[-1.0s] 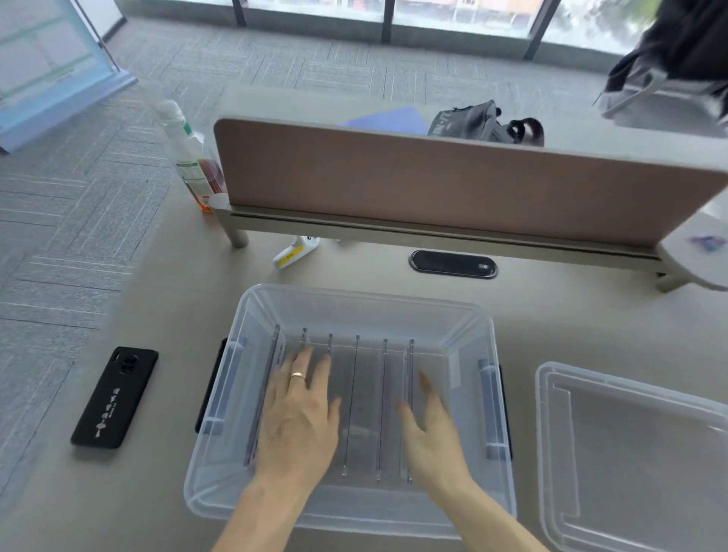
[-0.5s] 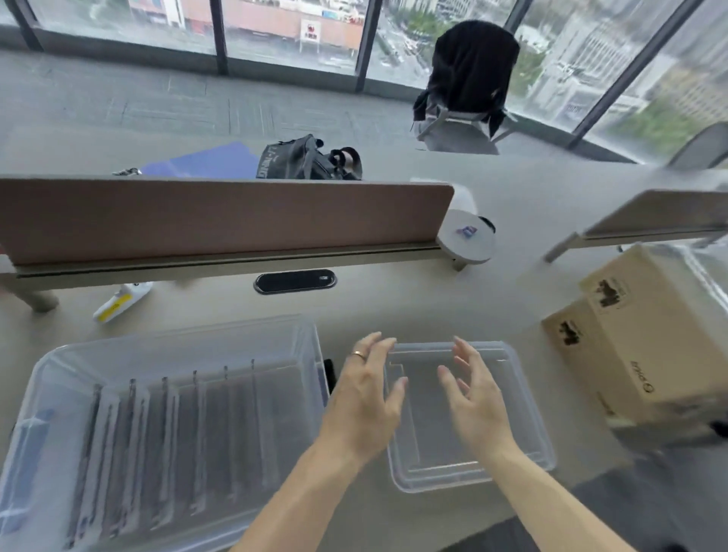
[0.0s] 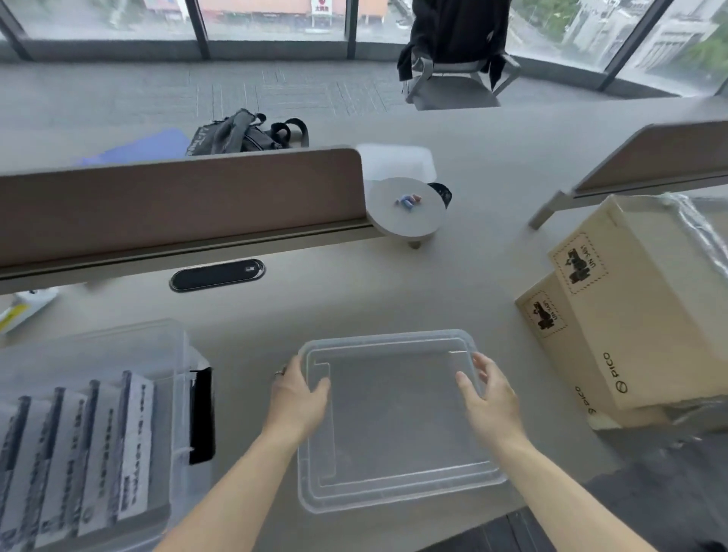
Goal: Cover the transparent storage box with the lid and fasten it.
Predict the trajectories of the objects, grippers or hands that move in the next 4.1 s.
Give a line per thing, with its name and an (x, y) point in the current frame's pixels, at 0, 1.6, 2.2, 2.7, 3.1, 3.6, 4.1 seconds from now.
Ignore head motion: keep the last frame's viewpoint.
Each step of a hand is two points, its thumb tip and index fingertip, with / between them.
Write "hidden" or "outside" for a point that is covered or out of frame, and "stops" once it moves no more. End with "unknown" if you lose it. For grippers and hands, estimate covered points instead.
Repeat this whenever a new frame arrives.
transparent plastic lid: (398, 419) (23, 287) outside outside outside outside (23, 464)
left hand: (323, 380)/(304, 358) outside outside outside outside outside outside
right hand: (460, 374)/(473, 353) (296, 242)/(290, 246) (11, 305)/(7, 347) (6, 379)/(46, 334) (4, 408)/(20, 381) (117, 406)/(126, 389) (155, 401)/(164, 385)

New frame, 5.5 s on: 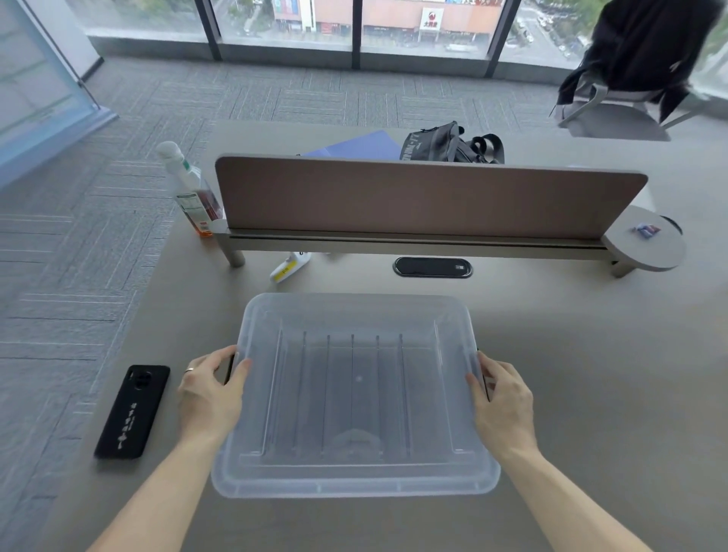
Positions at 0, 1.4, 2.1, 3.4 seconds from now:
left hand: (246, 360)/(235, 350) (245, 374)/(238, 382) (294, 329)/(254, 284) (343, 369)/(317, 323)
right hand: (471, 374)/(476, 354) (475, 392)/(477, 383) (412, 346)/(446, 290) (361, 376)/(381, 332)

